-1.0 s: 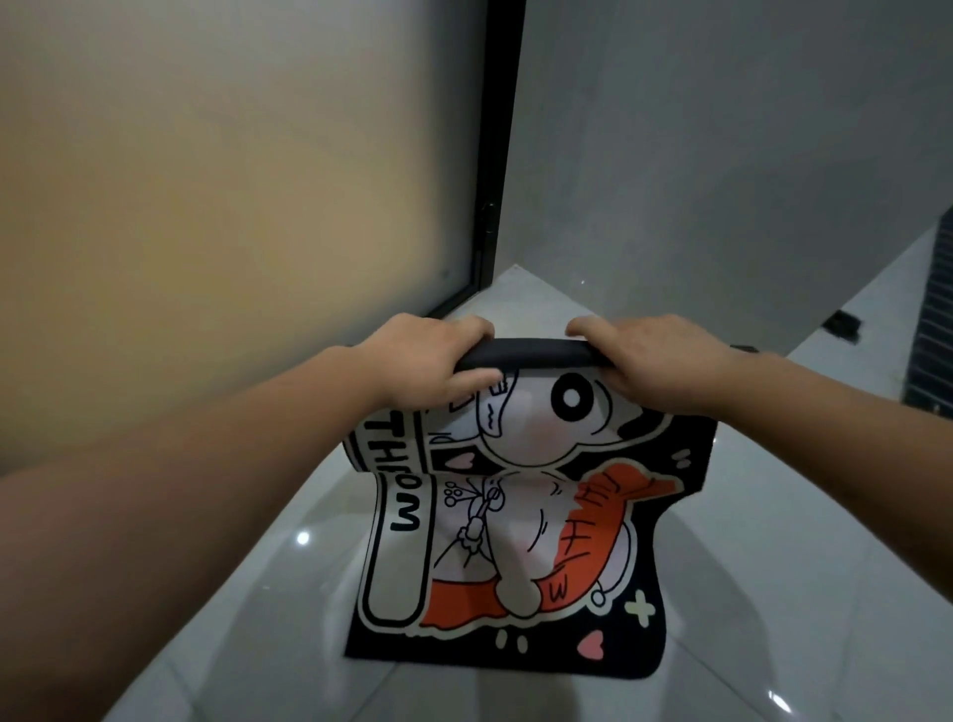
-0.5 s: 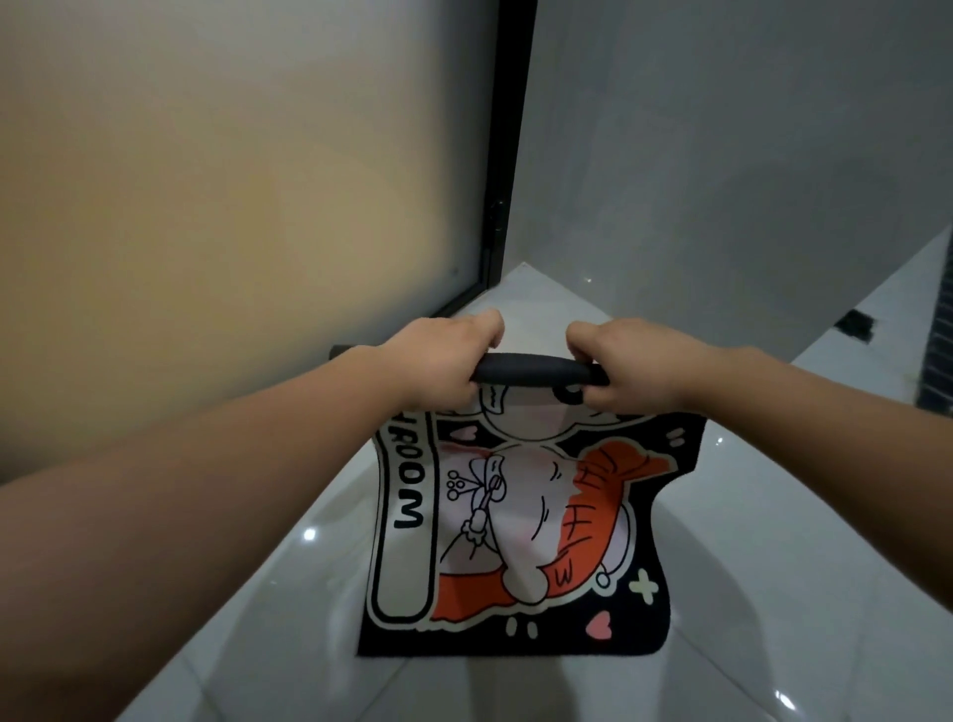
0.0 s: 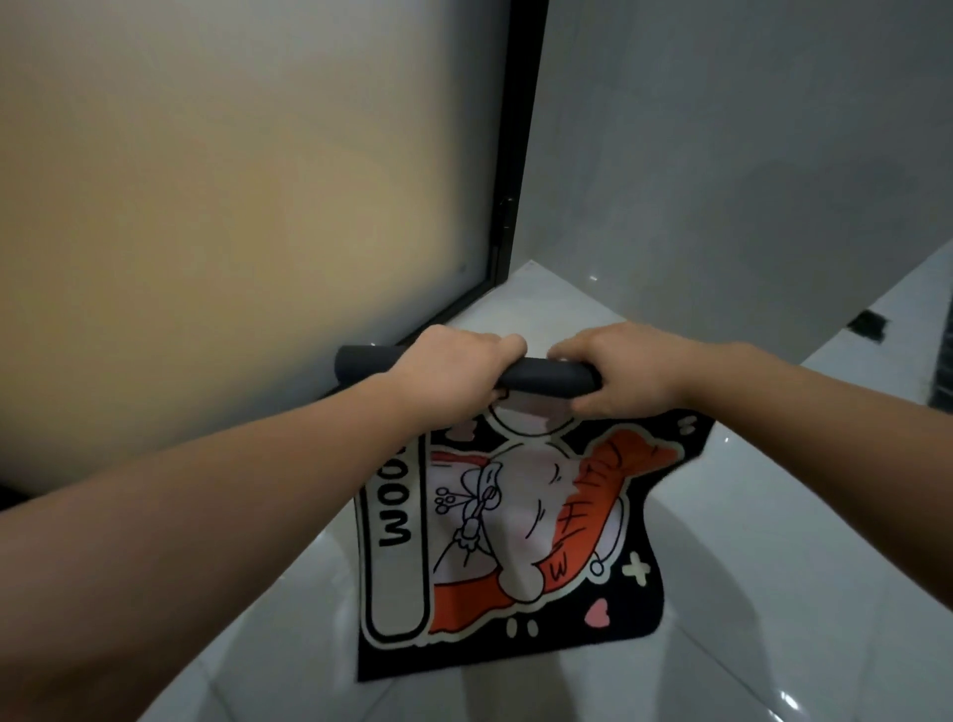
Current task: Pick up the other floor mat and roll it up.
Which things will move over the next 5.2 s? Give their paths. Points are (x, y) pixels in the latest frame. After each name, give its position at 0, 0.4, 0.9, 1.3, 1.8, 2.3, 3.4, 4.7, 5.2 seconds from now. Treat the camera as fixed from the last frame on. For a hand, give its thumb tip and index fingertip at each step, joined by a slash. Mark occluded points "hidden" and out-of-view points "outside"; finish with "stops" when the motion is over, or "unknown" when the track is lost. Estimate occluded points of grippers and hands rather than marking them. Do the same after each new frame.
black cartoon-print floor mat: (521, 476) (539, 461) (519, 442) (499, 436) (509, 417) (512, 416) (494, 407) (491, 409) (501, 400)
left hand: (504, 372)/(513, 350) (497, 397)/(499, 380) (504, 396)/(502, 360) (480, 379)/(484, 361) (482, 404)/(485, 382) (480, 412)/(486, 379) (464, 386)/(472, 361) (464, 407)/(475, 377) (469, 439)/(470, 406)
right hand: (567, 407)/(552, 371) (547, 388)/(543, 354) (540, 385)/(544, 366) (536, 408)/(532, 381) (536, 392)/(531, 369) (543, 381)/(538, 365) (511, 414)/(518, 381) (520, 444)/(513, 407) (531, 400)/(517, 376)

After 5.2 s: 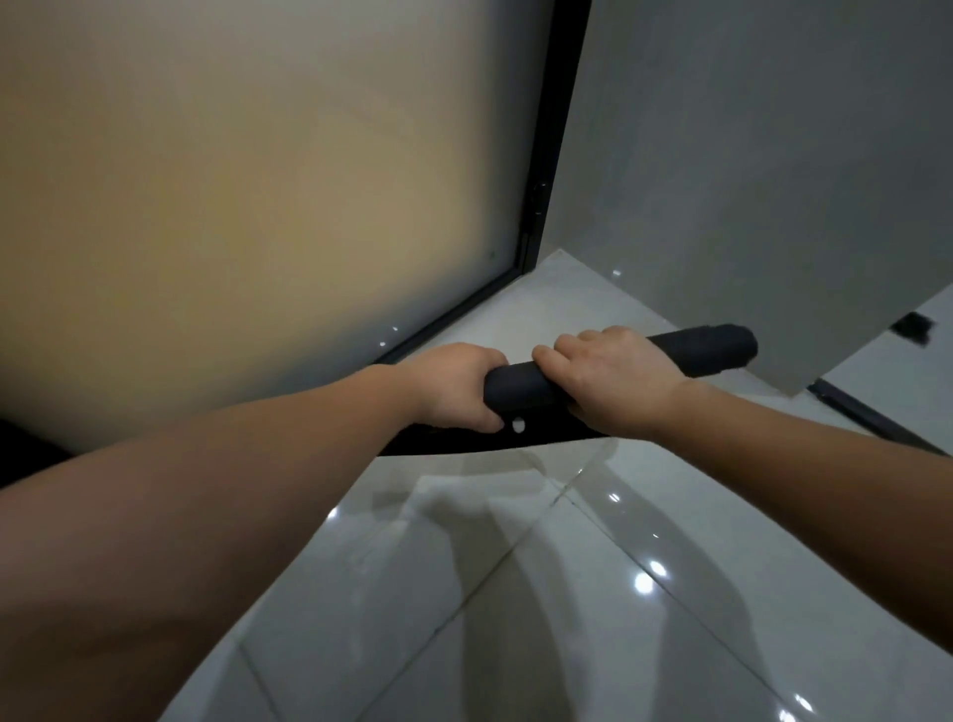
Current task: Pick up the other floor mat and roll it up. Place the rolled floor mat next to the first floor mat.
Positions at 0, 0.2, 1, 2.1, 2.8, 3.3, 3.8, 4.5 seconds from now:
black cartoon-print floor mat: (536, 387) (518, 384) (536, 380) (402, 430) outside outside outside outside
left hand: (503, 424)/(505, 392) (492, 381)/(504, 351) (504, 397)/(514, 356) (352, 498)/(356, 468) outside outside outside outside
right hand: (566, 388)/(553, 363) (551, 423)/(541, 384) (580, 401)/(570, 375) (448, 412)/(433, 403) (27, 692)/outside outside outside outside

